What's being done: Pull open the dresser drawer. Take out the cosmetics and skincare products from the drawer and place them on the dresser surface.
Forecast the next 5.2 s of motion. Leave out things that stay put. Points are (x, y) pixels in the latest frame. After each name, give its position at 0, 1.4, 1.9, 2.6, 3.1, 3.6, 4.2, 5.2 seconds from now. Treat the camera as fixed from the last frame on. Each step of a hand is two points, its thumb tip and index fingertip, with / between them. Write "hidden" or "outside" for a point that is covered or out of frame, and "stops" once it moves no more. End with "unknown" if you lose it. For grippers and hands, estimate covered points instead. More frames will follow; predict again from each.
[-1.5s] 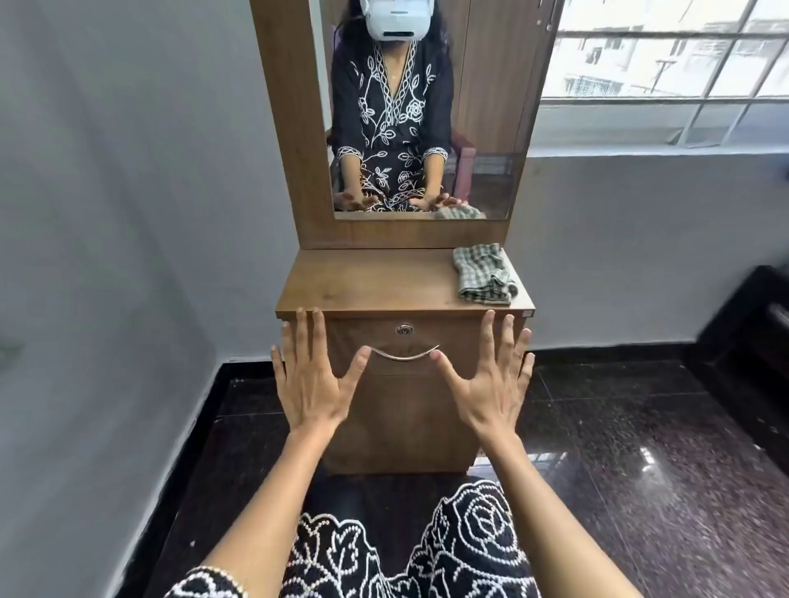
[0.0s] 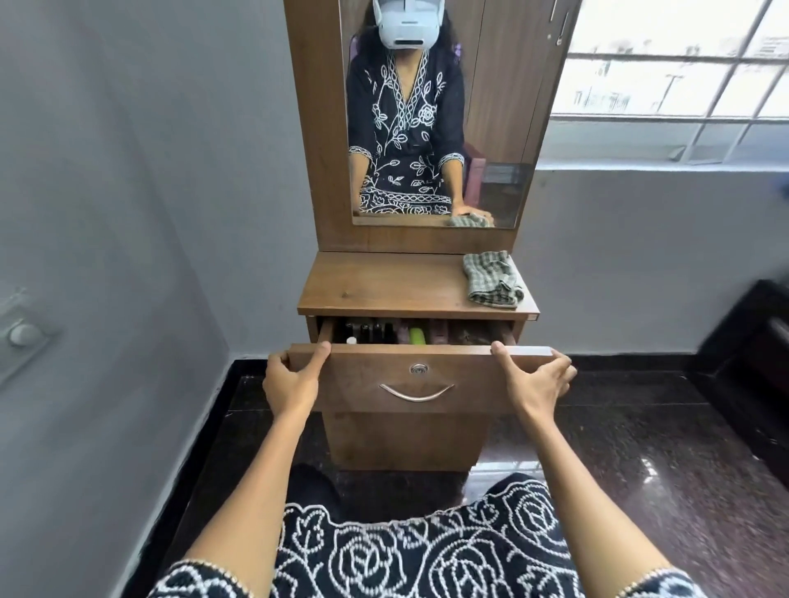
wooden dresser drawer: (418, 374) (422, 466) (423, 475) stops
clear plastic cosmetics box: hidden (370, 384) (370, 384) (370, 384) (370, 384) (376, 376) (374, 377) (375, 363)
left hand: (325, 340)/(293, 350) (300, 455)/(268, 453) (298, 463)/(266, 462) (291, 463)/(269, 462) (319, 338)/(310, 359) (361, 360)/(346, 350) (345, 381)/(345, 365) (355, 392)/(339, 348)
right hand: (494, 344)/(544, 351) (518, 455)/(585, 455) (521, 467)/(590, 452) (532, 463)/(586, 448) (409, 368)/(437, 347) (380, 402)/(398, 380) (385, 407)/(395, 380) (388, 395)/(413, 367)

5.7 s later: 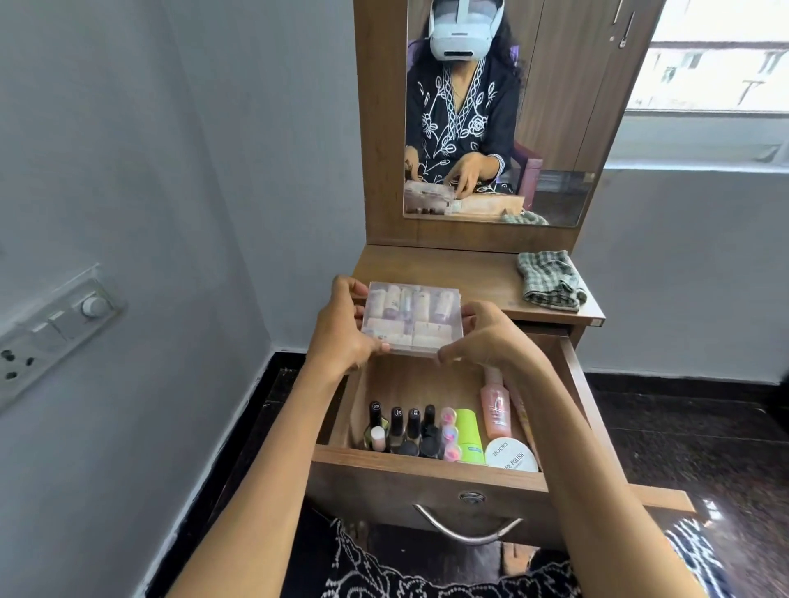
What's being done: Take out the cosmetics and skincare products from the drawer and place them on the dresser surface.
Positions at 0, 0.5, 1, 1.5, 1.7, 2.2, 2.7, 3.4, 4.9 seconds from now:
clear plastic cosmetics box: (412, 318) (393, 274) (387, 261) (388, 254) (388, 253) (382, 257) stops
green nail polish with tall black cap: (375, 422) (375, 422) (375, 422) (375, 422) (375, 422) (375, 422) (375, 422) (375, 425) (346, 265)
beige nail polish with tall black cap: (396, 428) (396, 428) (396, 428) (396, 428) (396, 428) (396, 428) (396, 428) (396, 429) (382, 267)
left hand: (391, 346)/(365, 292) (376, 296)/(356, 256) (358, 279)/(356, 245) (355, 266)/(348, 251) (360, 267)/(348, 249) (365, 265)/(345, 241) (367, 381)/(372, 358) (374, 409)/(385, 388) (331, 247)/(346, 237)
right hand: (437, 361)/(447, 321) (415, 308)/(425, 278) (408, 287)/(427, 263) (410, 277)/(425, 264) (409, 276)/(428, 261) (411, 279)/(432, 256) (383, 387)/(387, 356) (394, 420)/(388, 404) (389, 250)/(384, 233)

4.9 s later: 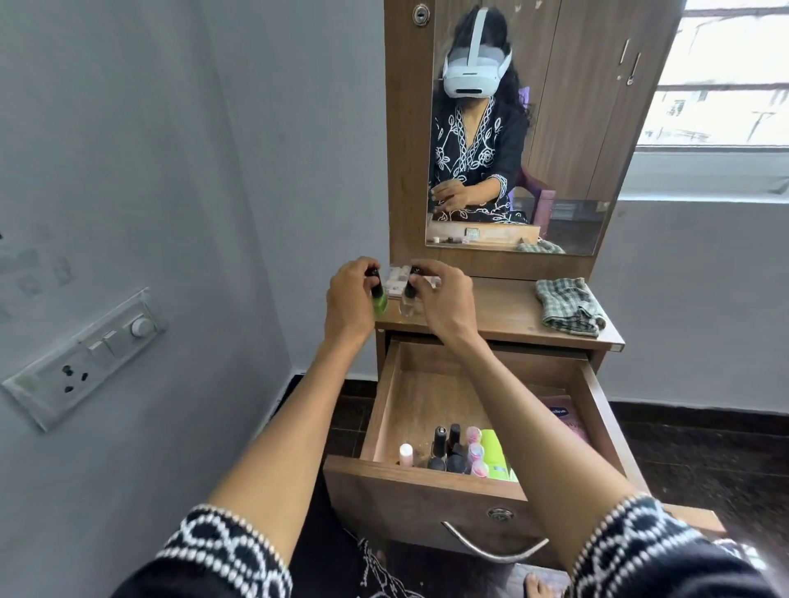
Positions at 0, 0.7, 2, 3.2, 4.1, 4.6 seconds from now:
brown nail polish with wide black cap: hidden hidden hidden (438, 462) (436, 458) (426, 423)
mauve nail polish with wide black cap: hidden hidden hidden (455, 461) (453, 457) (446, 419)
left hand: (362, 274)/(376, 264) (377, 281)/(379, 264) (417, 405)/(416, 373) (433, 463)/(442, 444) (441, 467)/(443, 447) (435, 422)/(434, 401)
right hand: (416, 276)/(412, 260) (402, 270)/(400, 260) (422, 398)/(426, 369) (460, 458)/(441, 449) (453, 458)/(439, 444) (445, 413)/(431, 396)

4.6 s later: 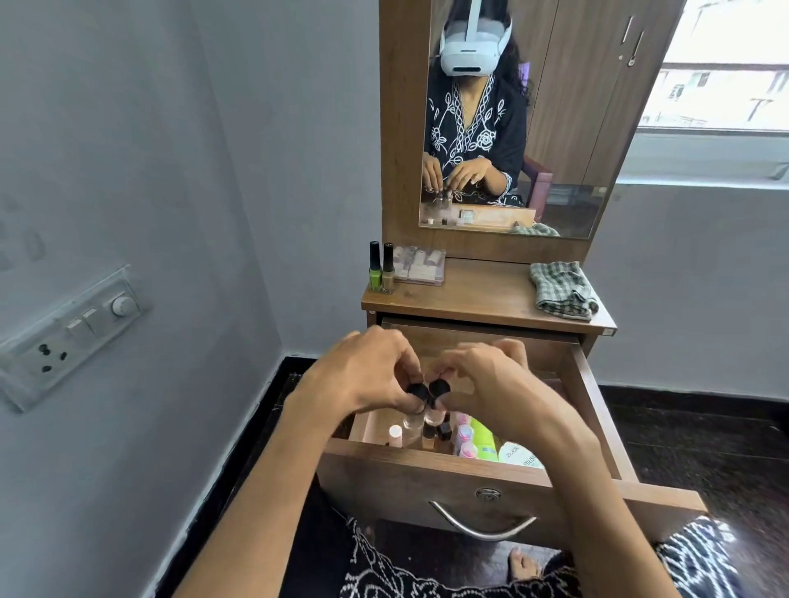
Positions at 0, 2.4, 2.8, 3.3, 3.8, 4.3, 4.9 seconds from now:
brown nail polish with wide black cap: (415, 406) hidden (407, 267) stops
mauve nail polish with wide black cap: (436, 402) (419, 265) stops
pink lip balm with red base: (462, 420) (462, 420) (462, 420) hidden hidden hidden (442, 374)
lip balm with blue base: (465, 435) (465, 435) (465, 435) (465, 435) (465, 435) (465, 434) (459, 384)
right hand: (435, 395)/(421, 378) (422, 275)/(430, 240) (442, 307)/(446, 292) (462, 422)/(459, 418) (482, 439)/(446, 424) (457, 435)/(449, 422) (457, 372)/(449, 356)

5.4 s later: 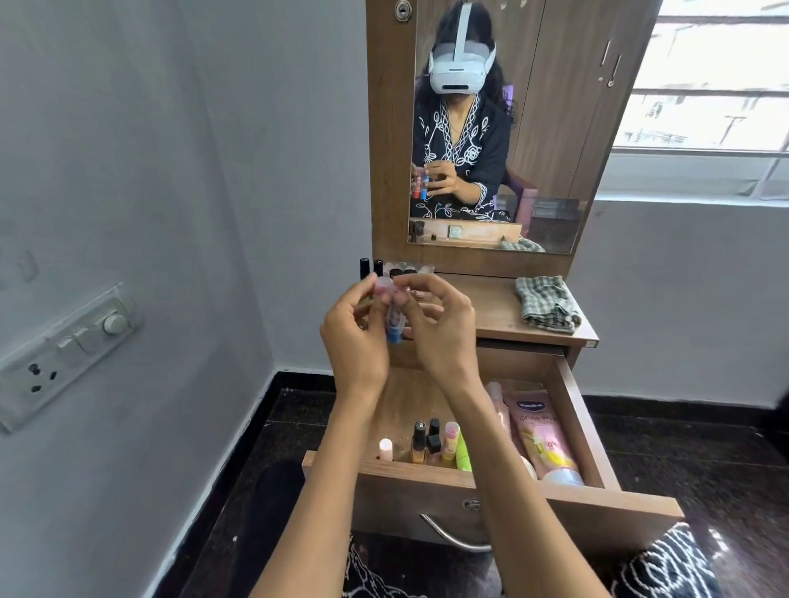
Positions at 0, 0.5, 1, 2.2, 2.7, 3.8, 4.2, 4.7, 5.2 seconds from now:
pink lip balm with red base: (382, 300) (362, 271) (361, 280) (365, 289) stops
lip balm with blue base: (396, 317) (375, 283) (371, 289) (378, 290) stops
pink lip balm with yellow base: (450, 443) (450, 443) (450, 443) (450, 443) (450, 443) (451, 438) (450, 439) (454, 401) (427, 277)
small brown nail polish with square cap: (433, 449) (433, 449) (433, 449) (433, 449) (433, 449) (436, 444) (438, 445) (440, 411) (407, 280)
left hand: (385, 288)/(374, 268) (363, 273)/(359, 249) (364, 278)/(361, 261) (362, 301)/(345, 278) (396, 322)/(381, 310) (441, 444)/(442, 429) (443, 434)/(444, 420) (458, 402)/(456, 395) (415, 272)/(412, 258)
right hand: (397, 291)/(392, 280) (379, 282)/(377, 245) (378, 286)/(379, 261) (387, 302)/(396, 270) (439, 308)/(460, 271) (446, 445)/(441, 417) (449, 439)/(448, 432) (445, 401)/(450, 395) (425, 262)/(434, 251)

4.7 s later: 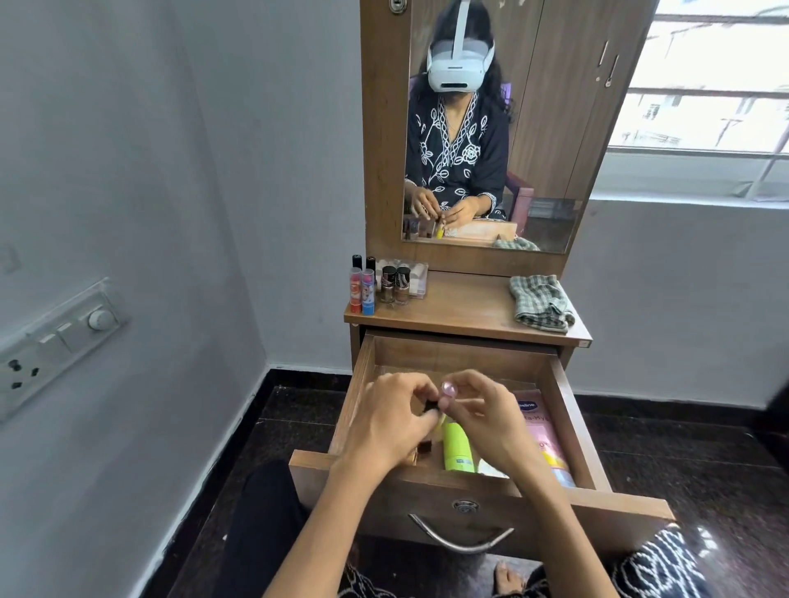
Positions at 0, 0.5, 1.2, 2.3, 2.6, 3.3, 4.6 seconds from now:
pink lip balm with yellow base: (444, 401) (418, 274) (399, 292) stops
small brown nail polish with square cap: (430, 411) (398, 277) (387, 286) (387, 287) (384, 293) (384, 293) hidden
orange nail polish with tall black cap: (412, 456) (412, 456) (412, 456) (412, 456) (412, 456) (412, 456) (421, 328)
dark nail polish with slim black cap: (424, 445) (424, 445) (424, 445) (424, 445) (424, 445) (424, 445) (432, 349)
left hand: (449, 402)/(447, 394) (407, 269)/(403, 254) (383, 286)/(389, 282) (383, 286)/(386, 280) (387, 290)/(377, 275) (420, 446)/(408, 398) (427, 314)/(430, 301)
right hand: (436, 400)/(441, 394) (417, 259)/(426, 248) (408, 284)/(397, 274) (402, 299)/(406, 263) (417, 295)/(446, 258) (421, 436)/(414, 399) (434, 332)/(430, 322)

